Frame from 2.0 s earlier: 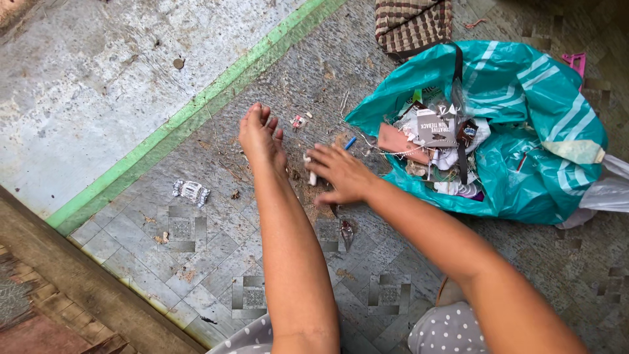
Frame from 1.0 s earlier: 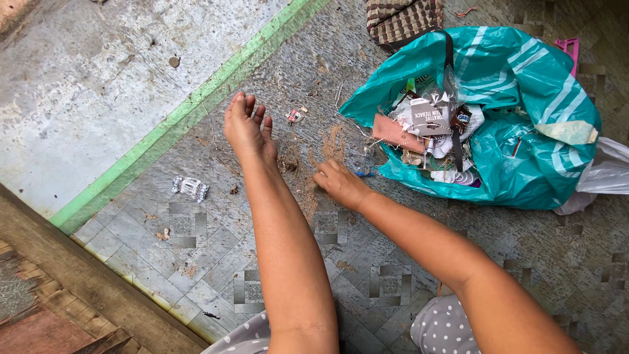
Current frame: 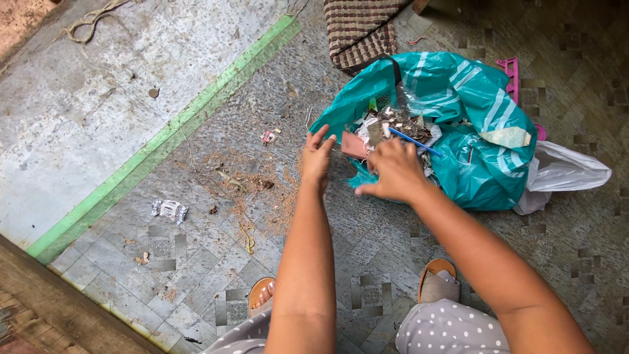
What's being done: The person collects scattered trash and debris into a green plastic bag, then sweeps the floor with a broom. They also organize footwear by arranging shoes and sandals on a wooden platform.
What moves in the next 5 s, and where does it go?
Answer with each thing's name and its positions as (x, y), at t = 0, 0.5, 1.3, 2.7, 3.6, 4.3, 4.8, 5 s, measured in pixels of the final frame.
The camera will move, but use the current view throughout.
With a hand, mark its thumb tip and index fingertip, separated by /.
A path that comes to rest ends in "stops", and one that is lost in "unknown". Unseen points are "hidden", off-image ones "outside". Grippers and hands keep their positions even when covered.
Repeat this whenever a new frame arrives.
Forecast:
green plastic bag: (437, 130) (445, 113) (419, 126) (397, 118) (385, 107) (409, 105) (410, 66) (402, 79)
left hand: (334, 137)/(327, 125) (357, 112)/(356, 89) (355, 103)/(363, 96) (279, 132)/(269, 134) (361, 158)/(355, 133) (364, 132)/(367, 116) (299, 76)/(310, 39) (384, 136)/(393, 67)
right hand: (363, 194)/(374, 170) (427, 153)/(427, 140) (354, 142)/(365, 96) (494, 83)/(503, 80) (471, 91)/(478, 86) (526, 67)/(526, 67) (607, 64)/(592, 75) (557, 73)/(545, 90)

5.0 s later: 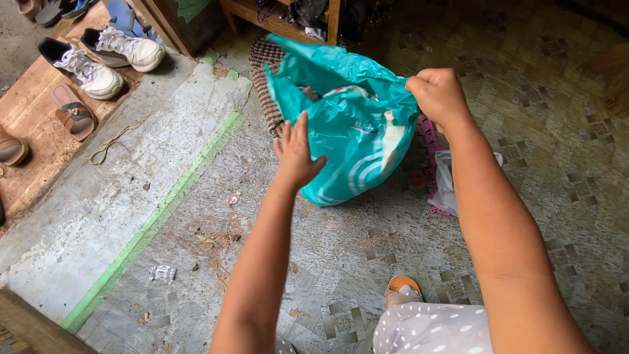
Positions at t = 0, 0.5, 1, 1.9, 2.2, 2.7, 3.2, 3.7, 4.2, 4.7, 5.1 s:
green plastic bag: (344, 123) (350, 149) (350, 138) (386, 73) (405, 74) (374, 64) stops
brown woven mat: (265, 84) (265, 84) (265, 84) (265, 84) (265, 84) (265, 84) (265, 84) (265, 84) (265, 84) (259, 79) (254, 103)
left hand: (322, 161)/(304, 113) (364, 152)/(355, 156) (282, 146)/(273, 133) (304, 72)/(297, 64) (336, 100)/(321, 77) (283, 149)/(281, 145) (282, 156)/(282, 151) (266, 163)/(266, 160) (275, 159)/(276, 156) (277, 164)/(278, 161) (291, 175)/(279, 172)
right hand: (407, 81)/(409, 93) (409, 135)/(428, 109) (417, 111)/(421, 102) (509, 37)/(527, 9) (452, 62)/(459, 69) (342, 142)/(347, 135) (330, 153)/(336, 135) (302, 154)/(328, 133) (340, 102)/(356, 70) (307, 154)/(312, 147) (291, 198)/(288, 192)

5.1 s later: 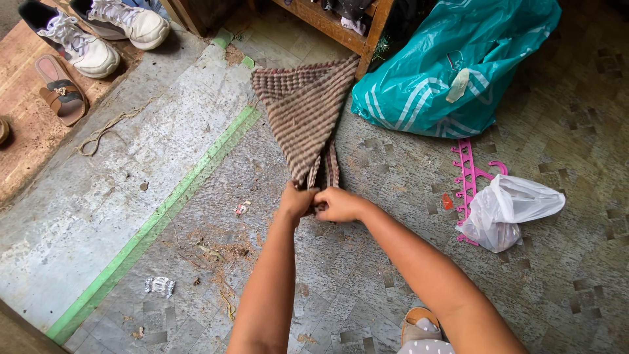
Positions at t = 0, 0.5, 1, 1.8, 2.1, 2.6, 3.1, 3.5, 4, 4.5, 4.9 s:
green plastic bag: (450, 71) (450, 71) (450, 71) (450, 71) (450, 71) (450, 71) (460, 74) (444, 97) (413, 95) (416, 98) (400, 78)
brown woven mat: (306, 116) (301, 132) (297, 134) (306, 124) stops
pink plastic hanger: (468, 179) (468, 179) (468, 179) (468, 179) (468, 179) (468, 179) (468, 179) (468, 179) (468, 179) (457, 185) (532, 144)
white plastic bag: (506, 211) (506, 211) (491, 216) (525, 201) (525, 201) (525, 201) (525, 201) (525, 201) (525, 201) (525, 201) (538, 215)
small red scrap: (447, 202) (447, 202) (447, 202) (437, 151) (472, 53) (433, 58) (442, 89) hidden hidden hidden hidden
left hand: (317, 189)/(300, 182) (303, 194)/(306, 192) (336, 198)/(330, 188) (351, 183)/(351, 176) (388, 148)/(390, 139) (399, 115)/(401, 107) (398, 105)/(397, 80) (399, 98)/(388, 61) (392, 95)/(352, 66) (426, 126)/(389, 81) (351, 151)/(322, 129)
right hand: (317, 217)/(312, 209) (337, 176)/(341, 177) (442, 211)/(459, 208) (433, 158)/(437, 162) (466, 62)/(473, 64) (430, 68)/(435, 70) (441, 99)/(441, 96) (463, 97)/(468, 84) (439, 193)/(455, 194) (420, 209)/(430, 209) (466, 176)/(463, 188)

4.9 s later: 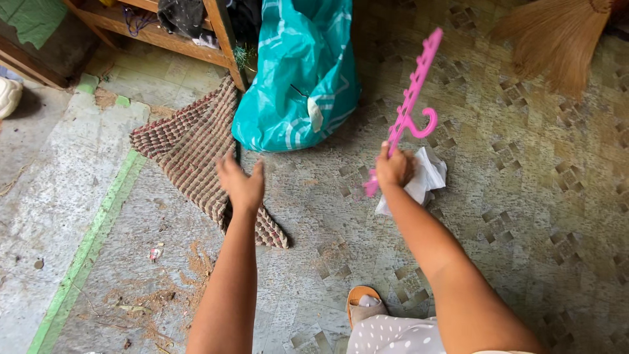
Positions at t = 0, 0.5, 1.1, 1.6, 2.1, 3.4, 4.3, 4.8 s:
brown woven mat: (197, 152) (223, 149) (193, 142) outside hidden hidden hidden hidden
pink plastic hanger: (407, 110) (442, 131) outside hidden hidden hidden hidden hidden
left hand: (262, 162)/(226, 151) (253, 207)/(229, 202) (156, 132)/(158, 127) outside unknown
right hand: (384, 145)/(387, 156) (427, 141)/(423, 143) (321, 38)/(316, 46) outside unknown

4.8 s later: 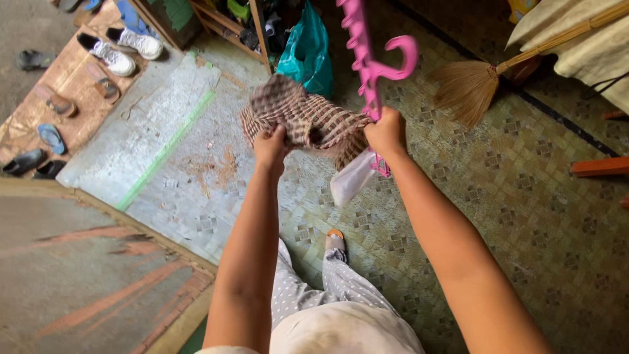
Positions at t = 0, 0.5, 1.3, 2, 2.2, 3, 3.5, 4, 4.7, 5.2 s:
brown woven mat: (305, 120) (315, 175) (346, 246) (441, 235) (442, 274) stops
pink plastic hanger: (367, 69) (371, 128) (442, 222) (582, 240) (560, 241) outside outside hidden hidden hidden
white plastic bag: (353, 178) (397, 155) (443, 281) (566, 283) (574, 313) outside outside outside hidden hidden
left hand: (285, 116)/(283, 117) (278, 165)/(261, 149) (309, 228)/(300, 228) (401, 260)/(396, 251) (410, 279)/(402, 268) (554, 283)/(540, 243) outside outside outside outside
right hand: (372, 121)/(370, 114) (366, 152)/(371, 149) (413, 183)/(418, 180) (498, 211)/(501, 209) (494, 226)/(499, 218) (597, 287)/(594, 278) outside outside outside outside

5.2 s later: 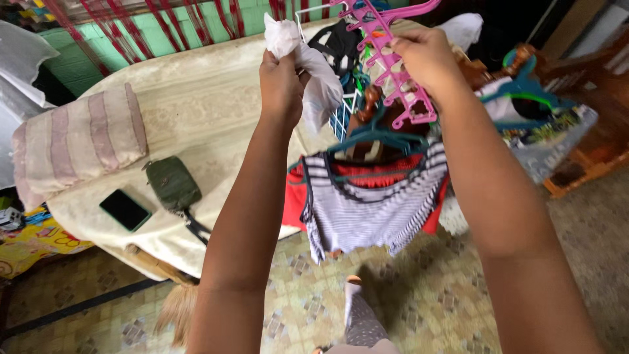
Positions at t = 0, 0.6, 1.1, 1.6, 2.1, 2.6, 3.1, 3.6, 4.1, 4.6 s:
pink plastic hanger: (385, 39) outside outside (273, 36) (355, 31) (355, 31) (355, 31) hidden hidden hidden
white plastic bag: (307, 74) (288, 29) (237, 1) (247, 6) (301, 66) (370, 48) (370, 48) hidden hidden hidden
straw broom: (179, 310) (179, 310) (179, 310) (179, 310) (179, 310) (179, 310) (179, 310) (179, 310) (223, 210) (212, 214)
left hand: (291, 53)/(289, 40) (296, 42)/(295, 30) (256, 22)/(257, 19) (271, 29)/(272, 25) (308, 82)/(300, 76) (320, 65)/(320, 79) (270, 101)/(264, 108) (204, 161)/(215, 167) (197, 216)/(205, 219) (191, 238)/(201, 241)
right hand: (396, 44)/(393, 42) (366, 38)/(366, 28) (324, 31)/(325, 31) (326, 67)/(335, 65) (331, 54)/(343, 44) (350, 48)/(361, 52) (286, 96)/(290, 86) (230, 158)/(233, 147) (211, 179)/(207, 165) (206, 179)/(197, 175)

